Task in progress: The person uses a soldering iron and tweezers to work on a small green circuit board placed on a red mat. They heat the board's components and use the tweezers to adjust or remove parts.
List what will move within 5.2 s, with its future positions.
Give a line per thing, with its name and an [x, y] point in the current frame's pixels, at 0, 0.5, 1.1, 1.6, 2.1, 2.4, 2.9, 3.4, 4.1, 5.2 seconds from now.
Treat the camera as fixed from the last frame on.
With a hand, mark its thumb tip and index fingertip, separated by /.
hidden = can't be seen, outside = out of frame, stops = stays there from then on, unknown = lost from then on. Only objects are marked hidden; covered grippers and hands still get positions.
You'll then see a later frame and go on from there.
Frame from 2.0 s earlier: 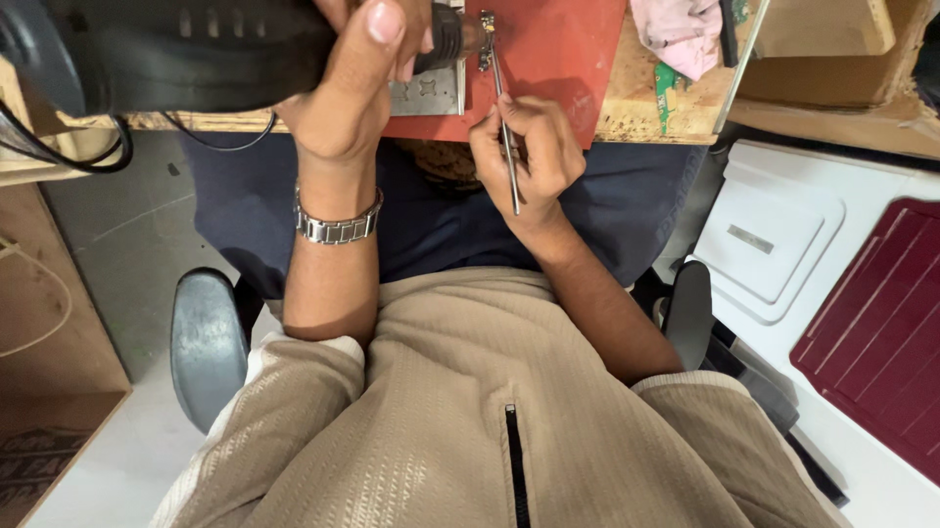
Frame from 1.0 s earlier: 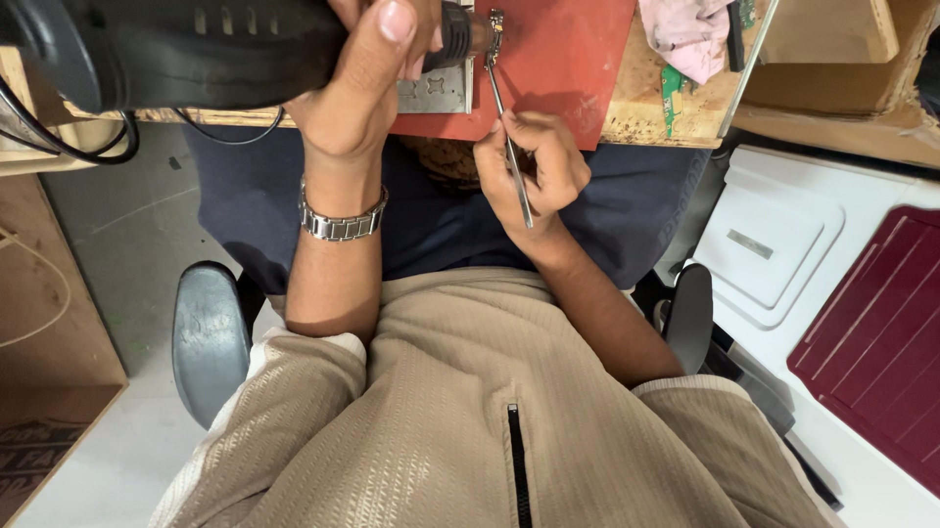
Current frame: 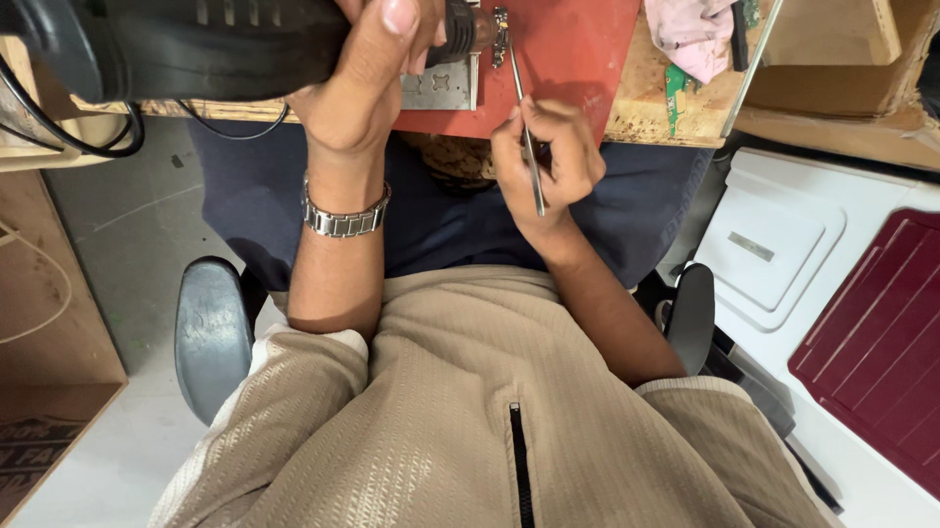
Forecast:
left hand: [400, 4]/[399, 47] [408, 1]/[421, 48] [406, 5]/[415, 55] [404, 8]/[402, 51] [404, 6]/[414, 47] [404, 5]/[418, 37] [400, 7]/[399, 45] [404, 9]/[410, 40] [404, 9]/[406, 44] [404, 6]/[410, 36]

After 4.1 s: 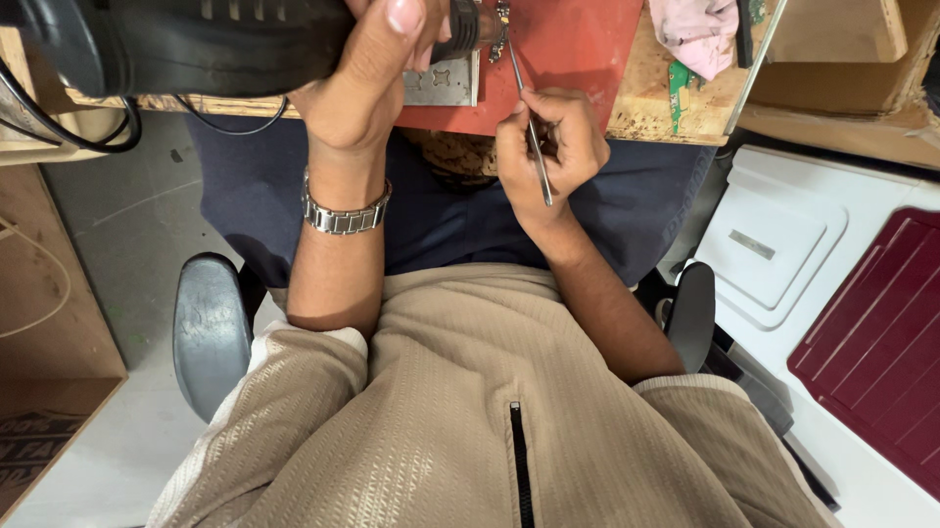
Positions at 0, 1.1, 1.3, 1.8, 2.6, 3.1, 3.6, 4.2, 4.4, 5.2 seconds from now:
black hot air gun: [245, 43] [244, 42] [242, 42] [242, 43] [236, 46] [227, 48] [219, 39] [209, 28] stops
metal tweezers: [530, 122] [525, 120] [527, 120] [523, 120] [510, 133] [546, 121] [612, 64] [599, 62] stops
right hand: [522, 103]/[530, 98] [517, 105]/[525, 97] [517, 104]/[527, 96] [514, 105]/[524, 97] [503, 109]/[512, 107] [537, 105]/[543, 95] [586, 52]/[592, 46] [573, 51]/[575, 39] stops

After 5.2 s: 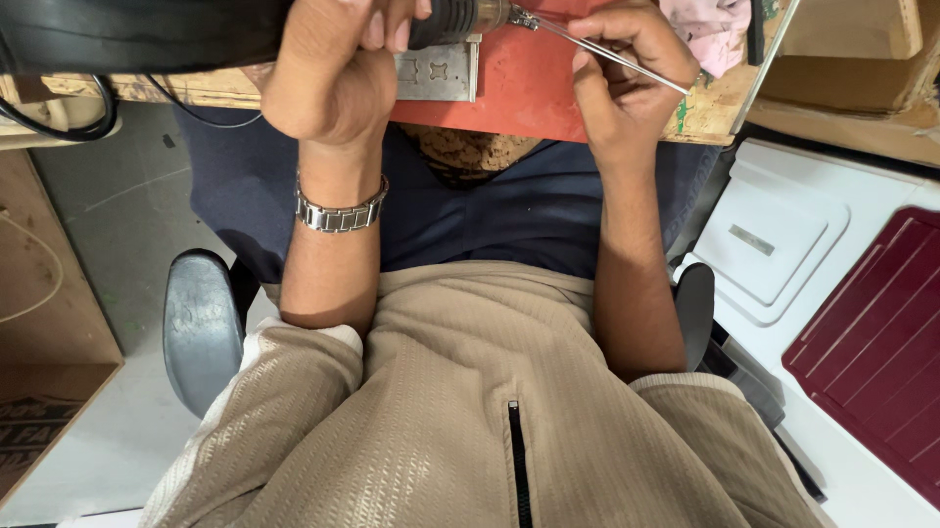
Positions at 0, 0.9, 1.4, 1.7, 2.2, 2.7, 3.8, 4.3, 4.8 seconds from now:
black hot air gun: [201, 25] [201, 25] [200, 27] [201, 27] [202, 29] [203, 26] [232, 40] [227, 46] [223, 46]
right hand: [586, 50]/[582, 33] [586, 37]/[588, 34] [592, 35]/[591, 35] [590, 33]/[589, 33] [592, 34]/[593, 31] [584, 29]/[582, 25] [590, 43]/[590, 43] stops

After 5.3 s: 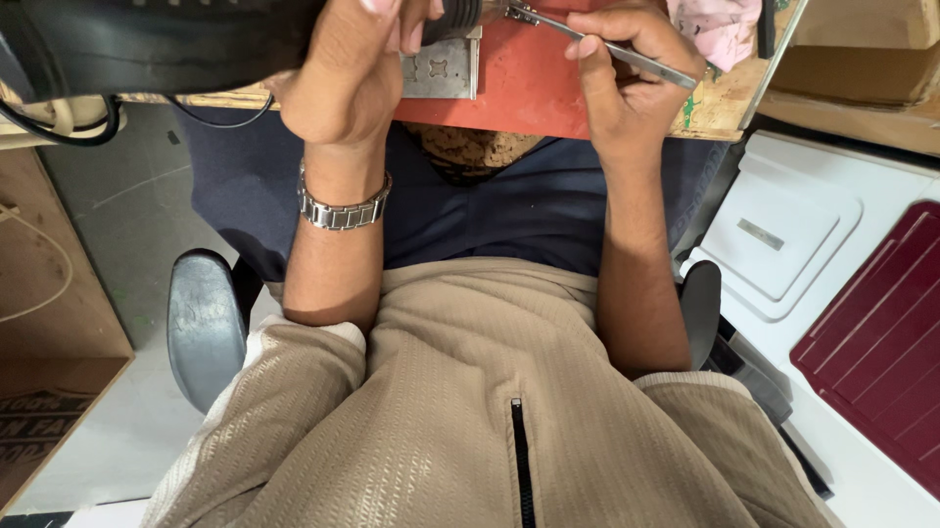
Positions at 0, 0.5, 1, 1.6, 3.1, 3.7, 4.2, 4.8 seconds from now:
left hand: [305, 26]/[398, 10] [349, 14]/[399, 9] [383, 0]/[403, 12] [369, 0]/[399, 11] outside/[403, 7] [365, 5]/[399, 10] outside/[410, 1] outside/[407, 6]
right hand: [583, 28]/[582, 24] [600, 23]/[598, 20] [594, 25]/[592, 22] [592, 24]/[592, 22] [585, 25]/[582, 22] [593, 28]/[590, 24] [608, 25]/[605, 26] [598, 29]/[596, 29]

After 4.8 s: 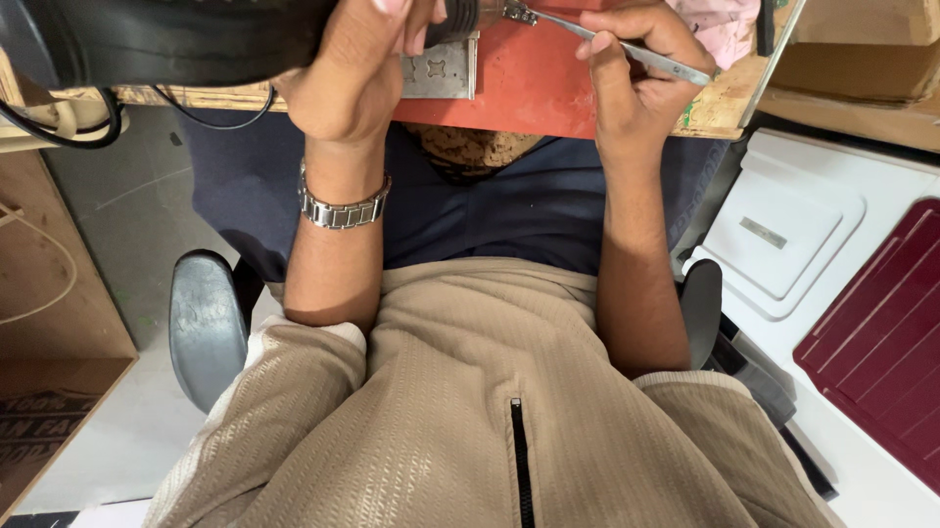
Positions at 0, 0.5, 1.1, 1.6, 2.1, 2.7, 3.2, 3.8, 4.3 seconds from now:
black hot air gun: [217, 32] [208, 26] [215, 10] [224, 1] [226, 10] [233, 17] [229, 21] stops
metal tweezers: [621, 47] [623, 47] [621, 44] [617, 52] [614, 48] [619, 47] [602, 51] stops
left hand: outside/[403, 5] outside outside/[373, 9] outside outside/[360, 8] outside/[373, 15] outside/[379, 13] outside/[387, 6] outside/[389, 4]
right hand: [596, 26]/[594, 27] [602, 25]/[598, 26] [599, 23]/[596, 24] [597, 29]/[596, 29] [593, 28]/[591, 26] [595, 30]/[592, 27] [576, 33]/[575, 25] stops

